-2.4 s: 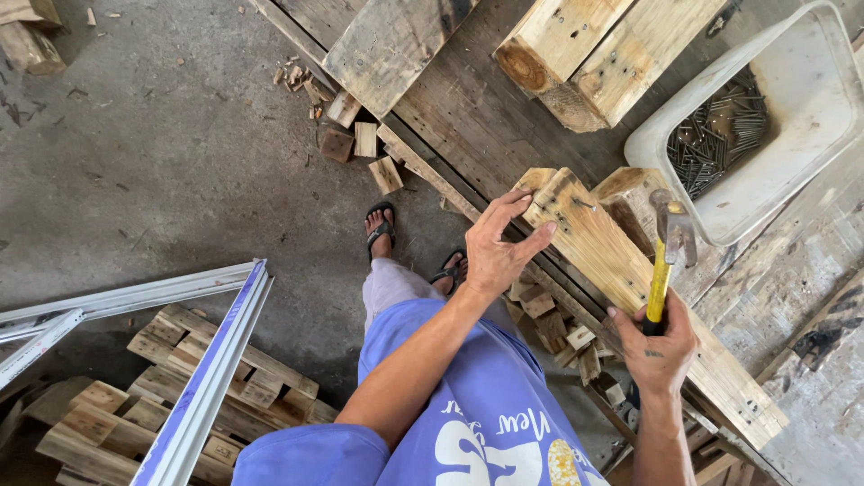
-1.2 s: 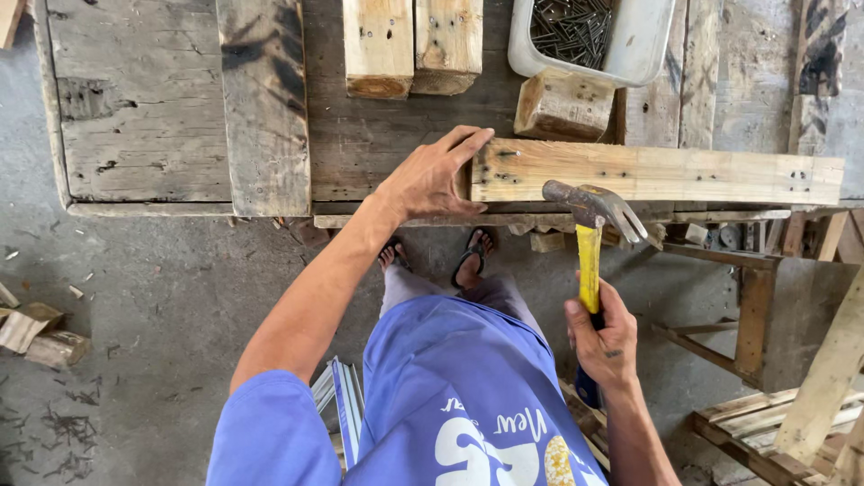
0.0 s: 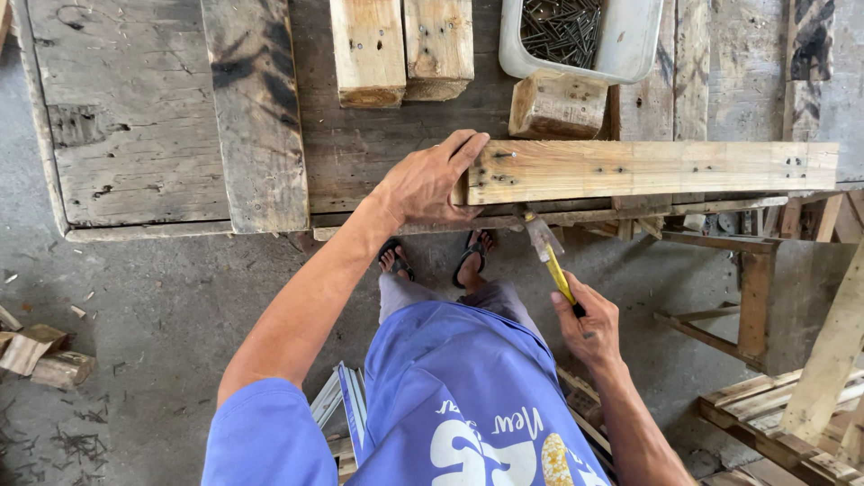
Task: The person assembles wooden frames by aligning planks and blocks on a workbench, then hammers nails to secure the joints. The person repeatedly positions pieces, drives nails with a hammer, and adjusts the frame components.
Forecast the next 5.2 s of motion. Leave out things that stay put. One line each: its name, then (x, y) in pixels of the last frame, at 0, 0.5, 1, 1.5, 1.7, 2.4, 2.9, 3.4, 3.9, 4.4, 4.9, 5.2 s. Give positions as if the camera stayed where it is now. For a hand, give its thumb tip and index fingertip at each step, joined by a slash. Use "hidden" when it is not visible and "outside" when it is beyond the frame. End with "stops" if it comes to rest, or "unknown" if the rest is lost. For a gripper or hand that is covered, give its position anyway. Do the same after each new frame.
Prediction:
yellow-handled claw hammer: (560, 279) (563, 275) (563, 277) (583, 257) (597, 254) (581, 260) (596, 232) (769, 360) (696, 315) (715, 314) (724, 291) (552, 232)
left hand: (470, 216)/(481, 134) (468, 215)/(482, 135) (471, 210)/(484, 131) (486, 207)/(481, 120) (477, 205)/(447, 129) (488, 178)/(457, 139) (478, 180)/(457, 160) (475, 181)/(455, 157) (473, 178)/(452, 157) (474, 172)/(454, 150) (475, 173)/(461, 151) (475, 175)/(462, 154)
right hand: (554, 295)/(562, 270) (563, 294)/(569, 268) (564, 293)/(569, 266) (579, 277)/(582, 255) (588, 272)/(589, 253) (571, 277)/(568, 263) (577, 264)/(577, 249) (704, 302)/(695, 285) (722, 316)/(722, 317) (799, 331)/(785, 312) (664, 288)/(665, 279) (545, 243)/(553, 241)

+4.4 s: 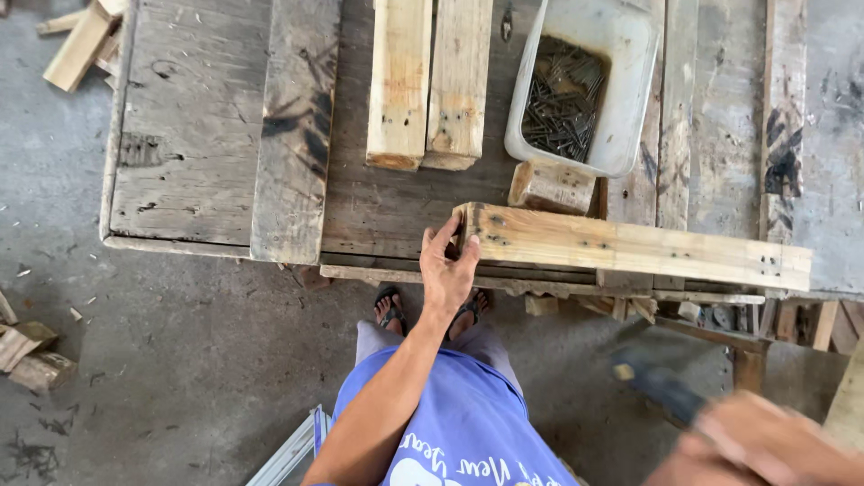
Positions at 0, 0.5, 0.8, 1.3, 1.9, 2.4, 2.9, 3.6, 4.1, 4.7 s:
yellow-handled claw hammer: (679, 400) (694, 380) (541, 302) (545, 308) (606, 290) (617, 283) (630, 277) (835, 372) (780, 382) (581, 274)
wooden plank with end blocks: (637, 248) (638, 246) (642, 246) (644, 243) (642, 241) (640, 233) (644, 229) (641, 221) (641, 215) (641, 206)
left hand: (476, 238)/(461, 217) (476, 239)/(466, 219) (476, 241)/(467, 221) (478, 239)/(471, 222) (479, 233)/(473, 217) (479, 228)/(473, 213) (480, 225)/(474, 210) (483, 224)/(476, 209) (483, 212)/(465, 192) (477, 226)/(454, 196)
right hand: (752, 426)/(742, 406) (639, 370)/(640, 361) (534, 312)/(542, 312) (533, 315)/(538, 318) (582, 316)/(581, 319) (589, 310)/(588, 313) (602, 309)/(601, 310) (826, 400)/(797, 376) (803, 376)/(772, 353) (565, 280)/(563, 296)

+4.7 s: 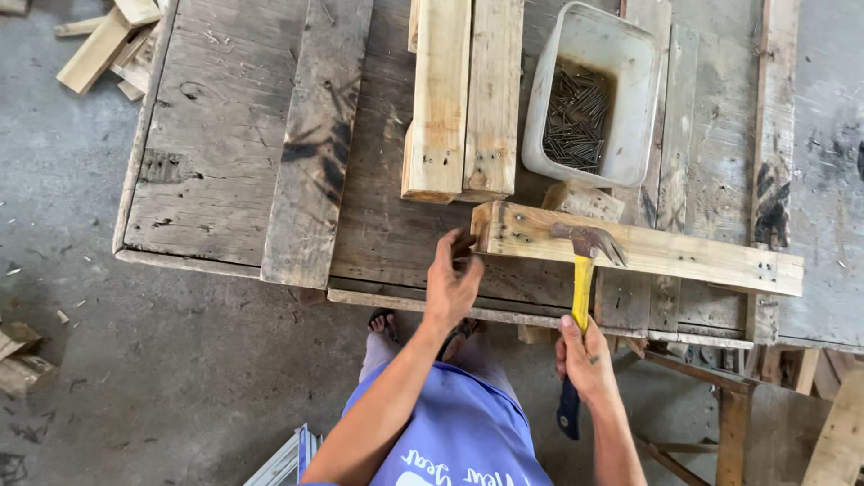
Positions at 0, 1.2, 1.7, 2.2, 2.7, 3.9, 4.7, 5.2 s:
yellow-handled claw hammer: (581, 311) (640, 282) (636, 286) (680, 174) (575, 162) (580, 124) (530, 133) (528, 35)
wooden plank with end blocks: (641, 250) (640, 304) (635, 308) (602, 272) (630, 259) (639, 264) (617, 270) (616, 273)
left hand: (483, 258)/(462, 226) (491, 324)/(446, 284) (484, 328)/(428, 300) (537, 262)/(460, 246) (593, 242)/(497, 228) (602, 241)/(503, 227) (570, 254)/(492, 243) (556, 252)/(480, 244)
right hand: (565, 316)/(562, 331) (633, 310)/(650, 300) (633, 315)/(647, 303) (698, 211)/(693, 187) (608, 161)/(602, 135) (623, 129)/(585, 101) (569, 148)/(545, 123) (571, 113)/(545, 81)

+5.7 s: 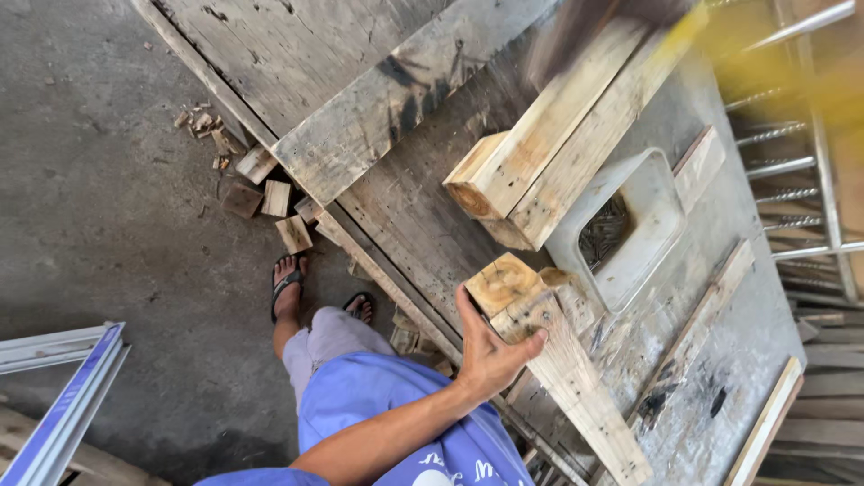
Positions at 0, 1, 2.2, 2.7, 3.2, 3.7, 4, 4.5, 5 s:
yellow-handled claw hammer: (756, 68) (573, 275) (531, 314) (539, 313) (538, 313) (540, 305) (537, 307) (485, 375) (464, 370)
wooden plank with end blocks: (570, 378) (571, 387) (541, 362) (542, 362) (540, 363) (541, 355) (542, 355) (542, 370) (543, 374)
left hand: (548, 335)/(482, 278) (549, 334)/(473, 274) (449, 322)/(454, 248) (438, 306)/(476, 245) (436, 308)/(474, 243) (446, 308)/(479, 239) (439, 303)/(477, 237) (427, 309)/(462, 258) (424, 312)/(466, 257)
right hand: (669, 223)/(655, 178) (608, 300)/(591, 263) (506, 327)/(526, 308) (512, 330)/(532, 312) (511, 332)/(532, 312) (511, 322)/(533, 300) (511, 319)/(537, 297) (482, 398)/(480, 378) (451, 379)/(449, 377)

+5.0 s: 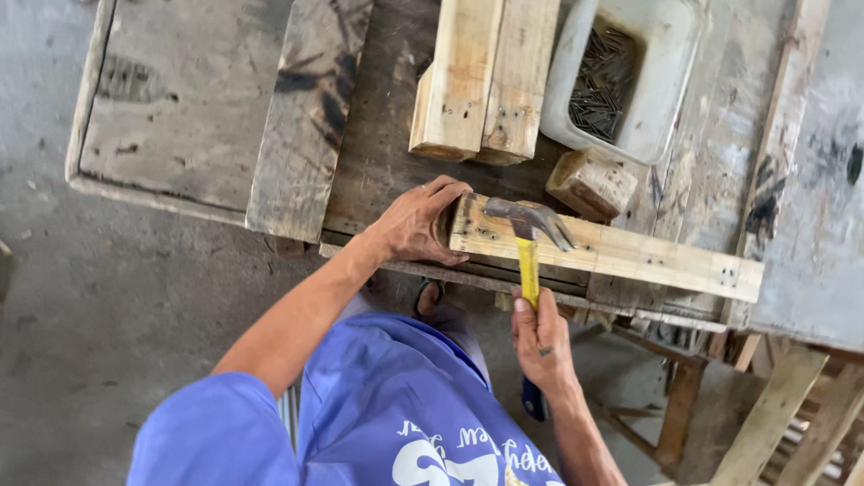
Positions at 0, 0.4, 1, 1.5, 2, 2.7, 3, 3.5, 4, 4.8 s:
yellow-handled claw hammer: (529, 286) (558, 300) (538, 295) (545, 297) (541, 297) (529, 367) (516, 391) (565, 400) (569, 382) (560, 352)
wooden plank with end blocks: (607, 250) (609, 252) (605, 250) (610, 246) (608, 255) (622, 267) (625, 272) (610, 277) (572, 286) (616, 268)
left hand: (462, 259)/(471, 187) (460, 262)/(461, 170) (451, 255)/(441, 214) (468, 251)/(470, 178) (460, 250)/(468, 178) (473, 275)/(483, 183) (489, 278)/(502, 213) (460, 303)/(477, 215) (425, 300)/(423, 222) (477, 263)/(483, 189)
right hand: (521, 301)/(519, 298) (538, 314)/(538, 308) (523, 306)/(522, 307) (529, 306)/(529, 307) (524, 307)/(524, 309) (519, 374)/(511, 372) (500, 397)/(497, 398) (544, 406)/(555, 394) (550, 385)/(559, 378) (542, 358)/(547, 350)

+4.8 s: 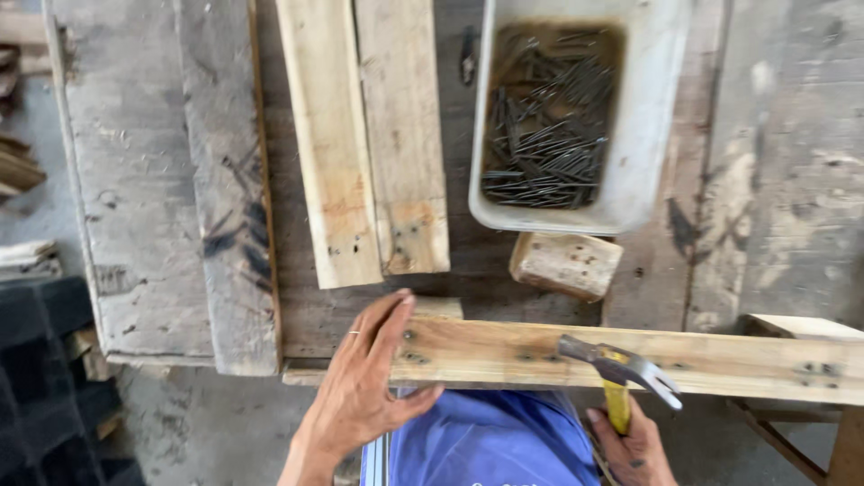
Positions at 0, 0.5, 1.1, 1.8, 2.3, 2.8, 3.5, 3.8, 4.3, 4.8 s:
yellow-handled claw hammer: (617, 402) (603, 375) (608, 384) (552, 397) (511, 424) (529, 416) (502, 448) (510, 460) (517, 465) (542, 484)
wooden plank with end blocks: (628, 359) (628, 359) (628, 359) (628, 359) (621, 368) (592, 373) (605, 414) stops
steel nail: hidden hidden (387, 245) (419, 272) (439, 271) (441, 273) (450, 292) (424, 294) (456, 316) (459, 321)
left hand: (433, 372)/(416, 298) (533, 136)/(530, 141) (388, 265)/(396, 243) (418, 280)/(425, 272) (432, 278)/(430, 275) (432, 278)/(432, 274) (445, 301)/(446, 286) (427, 307)/(436, 280) (469, 320)/(468, 312) (471, 326)/(466, 318)
right hand: (592, 410)/(601, 399) (583, 388)/(592, 385) (578, 391)/(588, 381) (532, 402)/(543, 387) (507, 436)/(517, 412) (523, 425)/(530, 398) (492, 466)/(494, 443) (496, 475)/(501, 447) (503, 480)/(508, 450) outside/(531, 470)

